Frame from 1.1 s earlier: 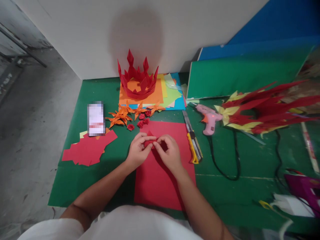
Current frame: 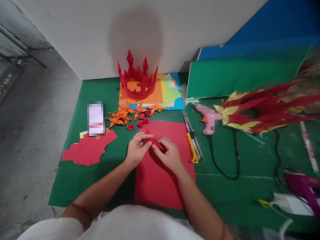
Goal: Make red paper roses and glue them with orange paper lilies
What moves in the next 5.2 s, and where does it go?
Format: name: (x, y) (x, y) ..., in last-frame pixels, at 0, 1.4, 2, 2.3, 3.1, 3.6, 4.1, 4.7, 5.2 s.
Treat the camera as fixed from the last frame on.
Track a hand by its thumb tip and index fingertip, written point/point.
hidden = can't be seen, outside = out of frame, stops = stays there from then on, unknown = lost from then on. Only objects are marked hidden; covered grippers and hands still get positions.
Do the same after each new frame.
left hand: (153, 142)/(151, 136) (154, 142)/(151, 136) (157, 145)/(147, 134) (152, 138)/(152, 135) (154, 134)/(153, 132) (155, 138)/(153, 135) (154, 138)/(150, 134) (154, 139)/(150, 135) (156, 142)/(153, 135)
right hand: (153, 144)/(157, 150) (155, 143)/(157, 150) (159, 143)/(158, 145) (156, 146)/(153, 145) (161, 136)/(160, 131) (158, 138)/(158, 134) (159, 139)/(157, 136) (158, 141)/(156, 141) (157, 140)/(154, 139)

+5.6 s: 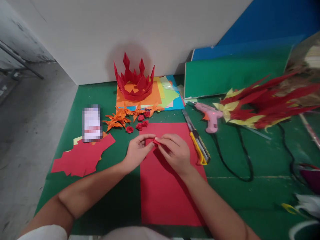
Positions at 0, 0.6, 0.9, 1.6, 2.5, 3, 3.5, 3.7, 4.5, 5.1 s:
right hand: (159, 142)/(154, 140) (160, 143)/(150, 137) (160, 143)/(152, 137) (163, 142)/(152, 137) (166, 141)/(156, 139) (158, 140)/(160, 144) (159, 138)/(159, 140) (161, 136)/(161, 136) (156, 141)/(158, 139) (156, 140)/(159, 140)

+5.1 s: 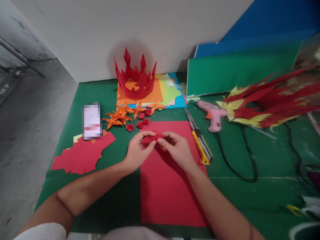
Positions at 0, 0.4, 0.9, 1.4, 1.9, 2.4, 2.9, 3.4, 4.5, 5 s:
left hand: (154, 141)/(153, 135) (156, 143)/(154, 135) (154, 143)/(155, 137) (154, 139)/(144, 126) (155, 140)/(148, 131) (152, 142)/(148, 133) (151, 139)/(150, 135) (148, 133)/(141, 129) (151, 136)/(152, 130) (154, 139)/(155, 130)
right hand: (157, 139)/(160, 139) (157, 139)/(160, 141) (157, 139)/(160, 142) (157, 140)/(163, 144) (155, 141)/(160, 147) (158, 141)/(160, 126) (159, 140)/(158, 134) (155, 142)/(160, 141) (156, 141)/(156, 141) (157, 140)/(156, 141)

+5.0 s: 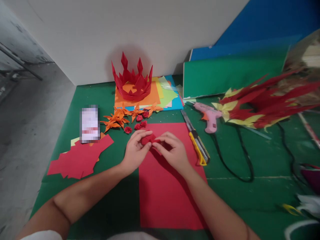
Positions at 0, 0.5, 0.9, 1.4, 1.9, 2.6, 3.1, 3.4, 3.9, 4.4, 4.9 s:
right hand: (154, 142)/(154, 143) (153, 143)/(155, 146) (151, 145)/(154, 149) (151, 144)/(159, 148) (152, 143)/(159, 144) (154, 143)/(158, 140) (153, 143)/(157, 136) (154, 143)/(159, 138) (153, 143)/(157, 140) stops

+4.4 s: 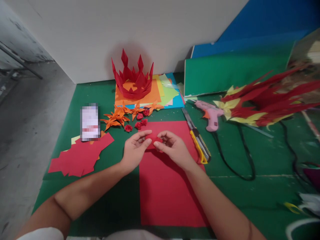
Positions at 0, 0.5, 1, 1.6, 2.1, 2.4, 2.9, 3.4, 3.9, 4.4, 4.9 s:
right hand: (154, 143)/(158, 139) (154, 142)/(158, 139) (155, 141)/(158, 140) (154, 141)/(158, 142) (155, 140)/(160, 144) (156, 139)/(158, 145) (154, 143)/(162, 150) (156, 139)/(160, 149) (154, 142)/(159, 152) (155, 141)/(160, 137) (156, 141)/(153, 135)

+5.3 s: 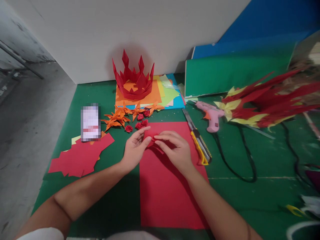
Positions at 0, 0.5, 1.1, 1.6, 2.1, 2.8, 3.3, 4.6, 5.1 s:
left hand: (152, 136)/(149, 127) (155, 140)/(152, 131) (155, 140)/(152, 134) (154, 141)/(150, 136) (154, 138)/(146, 135) (154, 138)/(147, 135) (157, 140)/(149, 131) (157, 142)/(154, 136) (158, 145)/(153, 134)
right hand: (156, 140)/(154, 139) (160, 137)/(160, 139) (159, 138)/(161, 141) (157, 140)/(160, 141) (158, 139)/(157, 138) (160, 138)/(158, 142) (163, 135)/(165, 133) (162, 137)/(157, 138) (158, 139)/(159, 141)

